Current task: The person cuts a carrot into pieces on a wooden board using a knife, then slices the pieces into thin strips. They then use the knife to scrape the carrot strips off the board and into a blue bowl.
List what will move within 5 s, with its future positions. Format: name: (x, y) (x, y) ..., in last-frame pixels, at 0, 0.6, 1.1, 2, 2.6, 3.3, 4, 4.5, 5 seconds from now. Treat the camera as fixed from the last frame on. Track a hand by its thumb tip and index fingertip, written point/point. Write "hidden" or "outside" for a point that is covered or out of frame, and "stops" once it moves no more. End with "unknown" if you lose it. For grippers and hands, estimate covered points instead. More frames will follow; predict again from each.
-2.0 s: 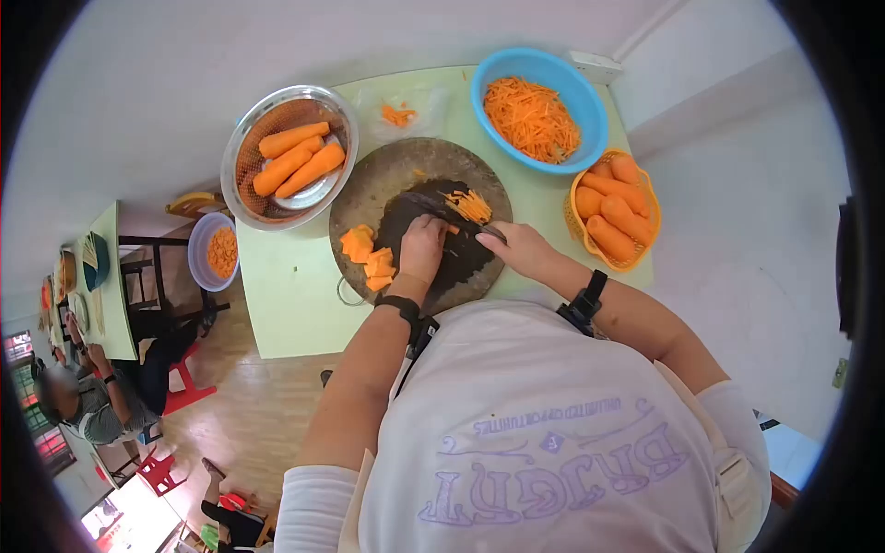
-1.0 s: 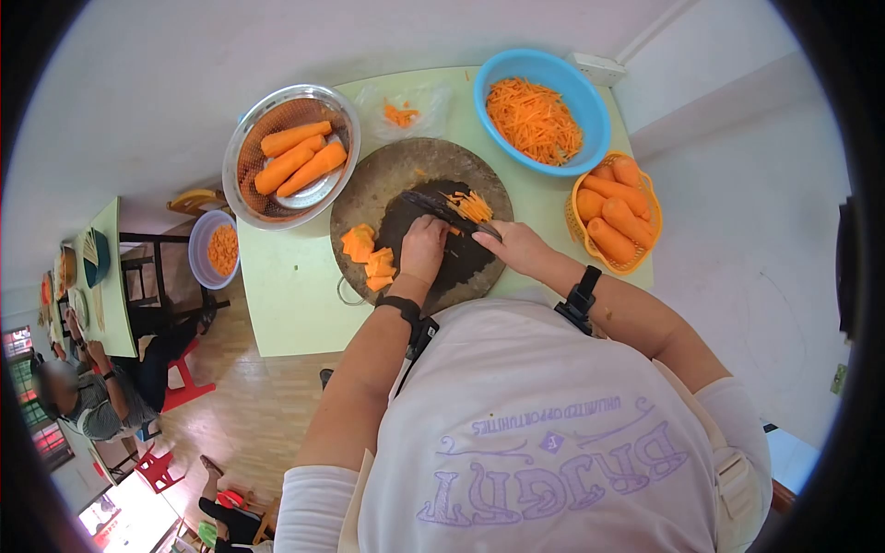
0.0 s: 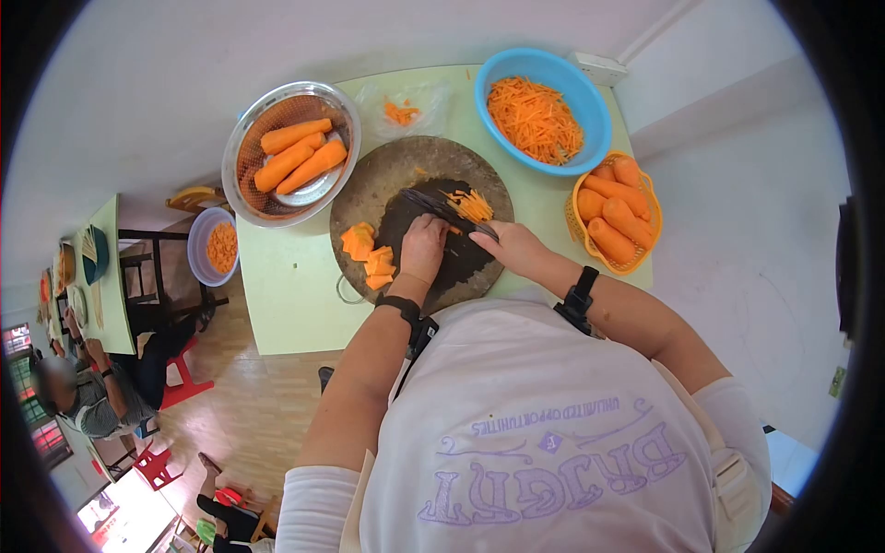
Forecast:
dark-bladed cleaver knife: (449, 214) (453, 216) (451, 217) (452, 219) (452, 217) (450, 217) (448, 216) (457, 212) (465, 204)

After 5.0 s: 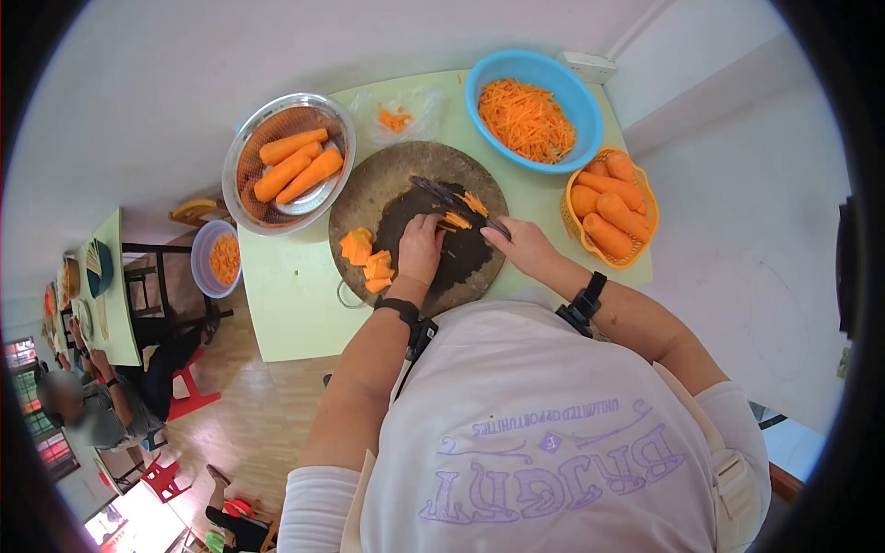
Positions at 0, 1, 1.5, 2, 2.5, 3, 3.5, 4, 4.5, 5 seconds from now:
dark-bladed cleaver knife: (459, 206) (466, 243) (478, 277) (488, 287) (499, 286) (510, 279) (502, 285) (492, 284) (501, 270) (512, 235)
bunch of thin carrot strips: (469, 209) (469, 209) (469, 214) (474, 221) (479, 185) hidden hidden hidden hidden hidden
left hand: (442, 229)/(440, 222) (469, 253)/(474, 240) (451, 223)/(465, 195) (467, 215)/(469, 208) (474, 198)/(466, 187) (499, 140)/(483, 137) (455, 202)/(452, 193) (460, 224)/(461, 217) (422, 222)/(416, 218) (424, 219)/(416, 219)
right hand: (484, 232)/(495, 234) (496, 269)/(508, 254) (514, 298)/(523, 282) (521, 311)/(526, 296) (530, 314)/(535, 297) (540, 311)/(546, 297) (536, 314)/(541, 298) (528, 311)/(533, 295) (537, 302)/(540, 286) (546, 273)/(553, 258)

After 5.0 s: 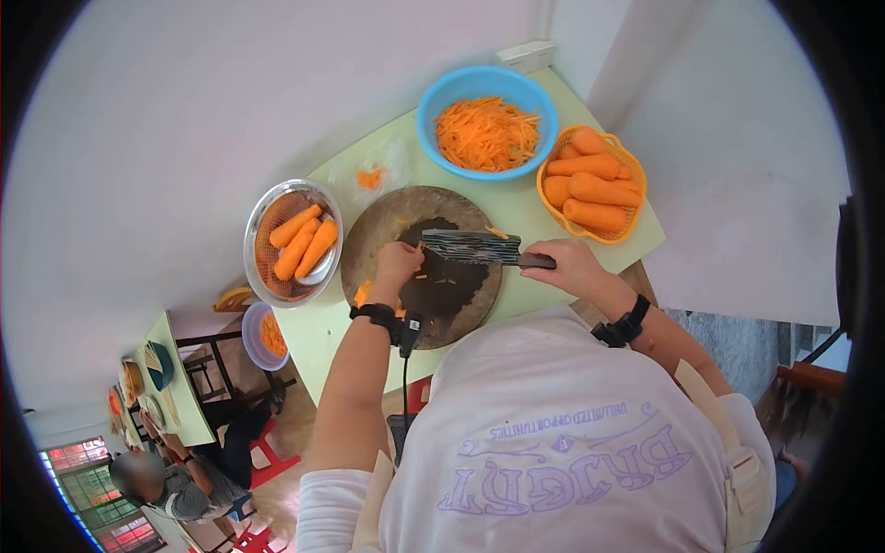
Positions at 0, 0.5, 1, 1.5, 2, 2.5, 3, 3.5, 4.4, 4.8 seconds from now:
dark-bladed cleaver knife: (485, 250) (505, 239) (507, 191) (463, 286) (460, 278) (459, 274) (462, 273) (462, 274) (464, 252) (460, 252)
small stack of carrot slices: (383, 320) (383, 320) (383, 320) (383, 320) (384, 325) (386, 324) (392, 315) (394, 318) (437, 269) (432, 268)
left hand: (419, 258)/(413, 259) (506, 188)/(508, 174) (465, 133)/(461, 114) (359, 306)/(346, 299) (398, 337)/(387, 320) (394, 332)/(391, 328) (402, 321)/(397, 298) (401, 321)/(394, 305) (443, 261)/(440, 265) (443, 272)/(428, 259)
right hand: (528, 275)/(531, 258) (543, 263)/(548, 243) (546, 223)/(548, 201) (495, 293)/(505, 284) (490, 288)/(500, 282) (489, 287)/(502, 283) (492, 285)/(504, 282) (492, 285)/(501, 283) (492, 265)/(503, 271) (487, 267)/(497, 273)

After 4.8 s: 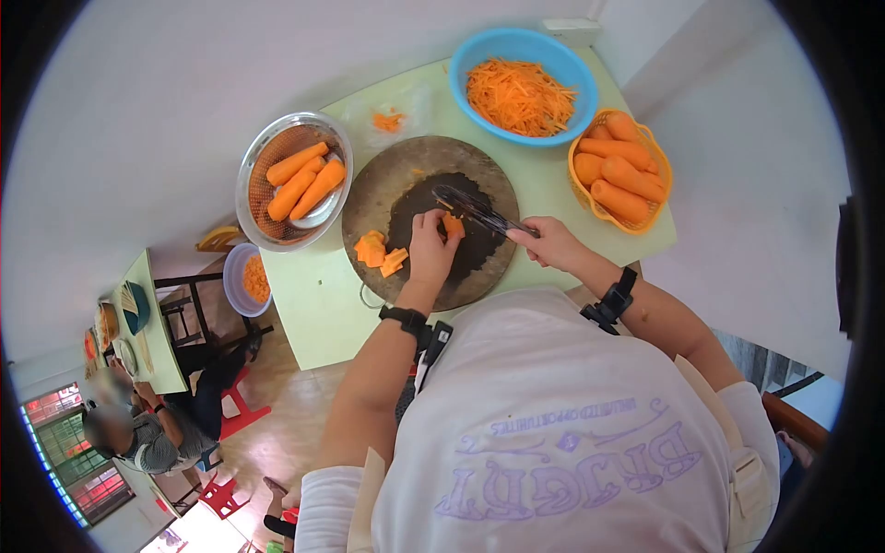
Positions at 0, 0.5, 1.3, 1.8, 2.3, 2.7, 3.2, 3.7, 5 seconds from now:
dark-bladed cleaver knife: (481, 213) (476, 215) (496, 206) (500, 205) (502, 208) (501, 209) (503, 224) (479, 225) (472, 227)
left hand: (457, 232)/(443, 215) (458, 239)/(445, 217) (464, 238)/(453, 224) (448, 232)/(437, 226) (450, 231)/(440, 225) (454, 235)/(441, 228) (471, 229)/(452, 218) (458, 245)/(438, 230) (456, 247)/(454, 238)
right hand: (508, 234)/(516, 241) (501, 236)/(509, 239) (521, 230)/(527, 240) (524, 230)/(533, 241) (527, 233)/(534, 243) (527, 234)/(531, 243) (528, 243)/(532, 257) (500, 242)/(507, 248) (496, 248)/(506, 248)

